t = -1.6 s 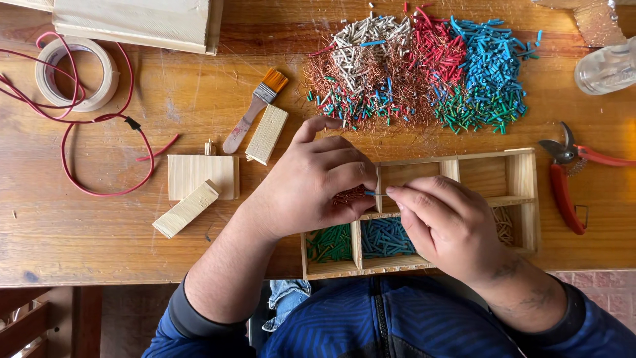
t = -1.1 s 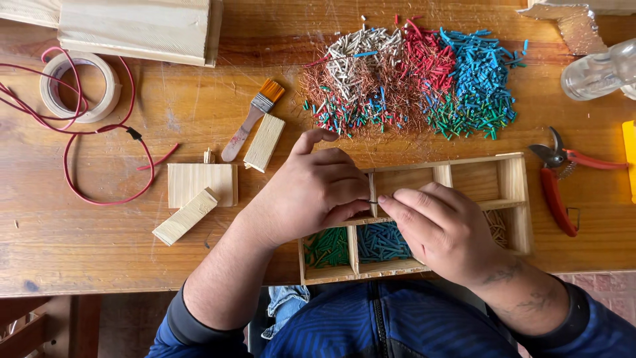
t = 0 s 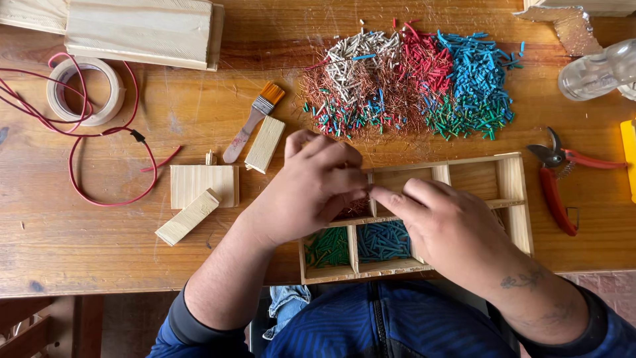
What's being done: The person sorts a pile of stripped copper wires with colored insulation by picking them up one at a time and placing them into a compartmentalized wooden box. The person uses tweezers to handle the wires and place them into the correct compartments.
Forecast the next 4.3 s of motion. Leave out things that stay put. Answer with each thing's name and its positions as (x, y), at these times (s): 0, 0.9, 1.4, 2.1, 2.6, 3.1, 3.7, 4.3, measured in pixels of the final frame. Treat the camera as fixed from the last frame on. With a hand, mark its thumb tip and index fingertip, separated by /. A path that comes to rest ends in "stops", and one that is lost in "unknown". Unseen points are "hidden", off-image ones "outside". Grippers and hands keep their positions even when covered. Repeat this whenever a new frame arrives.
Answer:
left hand: (367, 194)/(370, 184) (356, 179)/(359, 183) (360, 183)/(352, 187) (361, 185)/(355, 189) (360, 184)/(356, 189) (359, 185)/(357, 189) (360, 187)/(356, 188) (354, 190)/(356, 190)
right hand: (409, 218)/(371, 192) (379, 202)/(370, 190) (373, 200)/(366, 192) (374, 201)/(366, 193) (373, 199)/(366, 193) (372, 200)/(364, 194) (374, 198)/(365, 191) (376, 209)/(370, 201)

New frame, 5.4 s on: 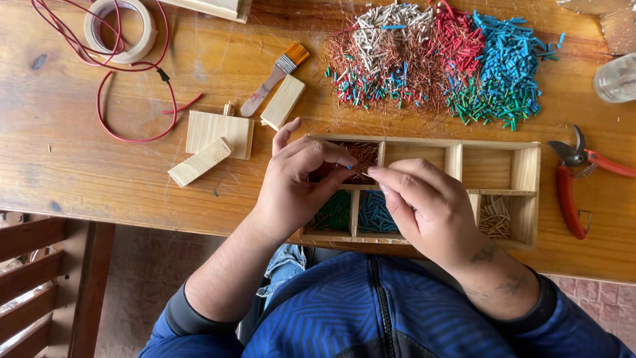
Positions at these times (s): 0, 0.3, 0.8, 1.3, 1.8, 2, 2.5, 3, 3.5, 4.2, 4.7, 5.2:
metal tweezers: (366, 174) (367, 177) (365, 178) (361, 177) hidden hidden hidden hidden hidden (348, 167) (355, 168) (377, 182)
left hand: (353, 170)/(352, 164) (360, 176)/(353, 169) (361, 175)/(355, 171) (363, 175)/(356, 172) (363, 174)/(356, 175) (360, 174)/(354, 175) (358, 172)/(353, 174) (352, 163)/(345, 166) (351, 166)/(342, 175) (328, 145)/(343, 148) (343, 157)/(356, 149) (365, 182)/(376, 172)
right hand: (385, 181)/(372, 170) (382, 183)/(372, 175) (383, 181)/(370, 174) (382, 180)/(366, 174) (377, 186)/(369, 181) (373, 183)/(370, 181) (378, 188)/(365, 180) (370, 183)/(359, 174) (382, 185)/(362, 179) (358, 173)/(351, 165) (366, 172)/(358, 162) (388, 188)/(380, 180)

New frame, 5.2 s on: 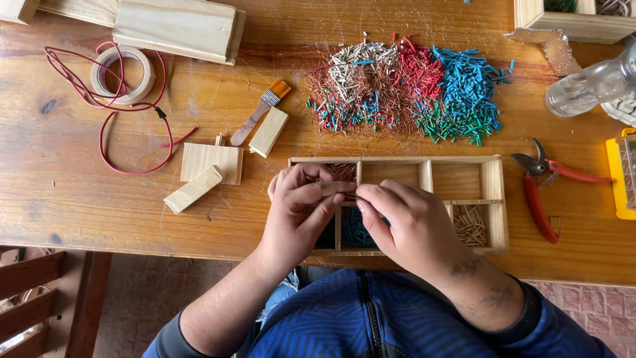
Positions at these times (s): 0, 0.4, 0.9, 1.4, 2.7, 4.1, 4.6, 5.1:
metal tweezers: (353, 196) (398, 223) (406, 203) hidden (362, 176) (362, 114) (378, 118) (359, 137)
left hand: (342, 196)/(352, 187) (338, 200)/(341, 177) (308, 179)/(314, 172) (264, 112)/(277, 111) (286, 119)/(296, 124) (293, 123)/(301, 128) (294, 122)/(301, 125) (331, 143)/(332, 130)
right hand: (363, 200)/(356, 194) (407, 227)/(400, 221) (413, 209)/(408, 201) (373, 108)/(370, 109) (368, 177)/(354, 176) (367, 112)/(363, 113) (383, 115)/(380, 117) (376, 133)/(366, 130)

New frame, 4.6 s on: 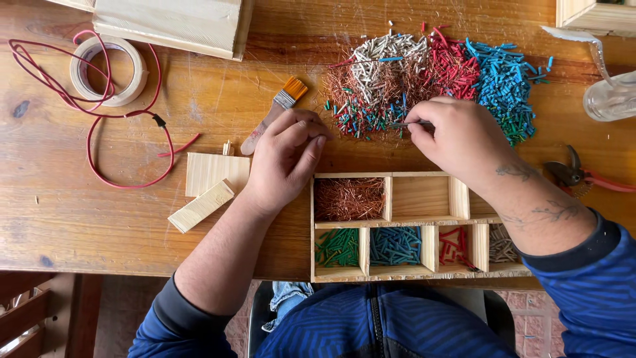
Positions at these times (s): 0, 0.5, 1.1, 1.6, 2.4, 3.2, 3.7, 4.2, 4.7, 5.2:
metal tweezers: (409, 123) (398, 153) (380, 230) (396, 150) (376, 117) (443, 197) (504, 235) (537, 221) (405, 138) (388, 136)
short white insulated wire piece: hidden hidden hidden hidden hidden (429, 211) (487, 244) hidden hidden hidden
left hand: (323, 135)/(331, 138) (374, 167)/(375, 150) (345, 143)/(352, 144) (324, 126)/(337, 126) (318, 123)/(332, 124) (330, 124)/(340, 128) (335, 123)/(344, 128) (334, 125)/(341, 131) (333, 128)/(341, 135) (337, 132)/(347, 135)
right hand: (415, 121)/(411, 123) (418, 149)/(408, 146) (397, 228)/(384, 222) (418, 147)/(408, 140) (371, 125)/(372, 124) (457, 187)/(450, 182) (521, 228)/(514, 220) (556, 224)/(550, 216) (406, 141)/(405, 136) (390, 137)/(391, 134)

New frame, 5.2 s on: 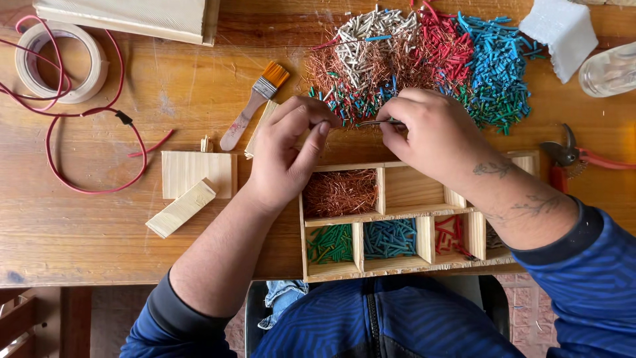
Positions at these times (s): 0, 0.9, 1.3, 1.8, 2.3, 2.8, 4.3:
metal tweezers: (380, 122) (400, 170) (377, 183) (357, 119) (366, 120) (369, 214) (366, 121)
short green insulated wire piece: (356, 125) (378, 179) hidden hidden hidden hidden hidden
right hand: (381, 123)/(383, 120) (417, 163)/(414, 161) (393, 179)/(389, 179) (368, 114)/(361, 113) (371, 119)/(367, 118) (377, 201)/(366, 202) (366, 123)/(362, 118)

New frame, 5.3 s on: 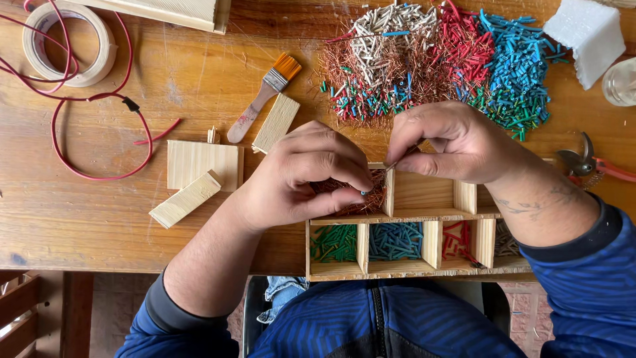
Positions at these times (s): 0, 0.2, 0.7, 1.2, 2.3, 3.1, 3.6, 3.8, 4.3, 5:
metal tweezers: (384, 171) (384, 168) (382, 167) (379, 173) (445, 127) (374, 118) (375, 119) (378, 133) (388, 177) (393, 191)
short teal insulated wire piece: hidden hidden hidden hidden hidden hidden hidden (361, 138) (373, 192) (370, 188)
left hand: (364, 201)/(368, 189) (357, 198)/(359, 191) (348, 190)/(340, 185) (351, 197)/(343, 189) (382, 225)/(385, 216) (331, 119)/(334, 122) (336, 123)/(337, 123) (339, 125)/(346, 121) (376, 211)/(376, 184) (373, 203)/(365, 198)
right hand: (397, 167)/(390, 163) (396, 165)/(387, 159) (395, 167)/(385, 159) (396, 169)/(382, 163) (427, 147)/(417, 142) (392, 110)/(384, 114) (390, 115)/(385, 114) (393, 121)/(389, 125) (405, 167)/(400, 163) (414, 198)/(414, 192)

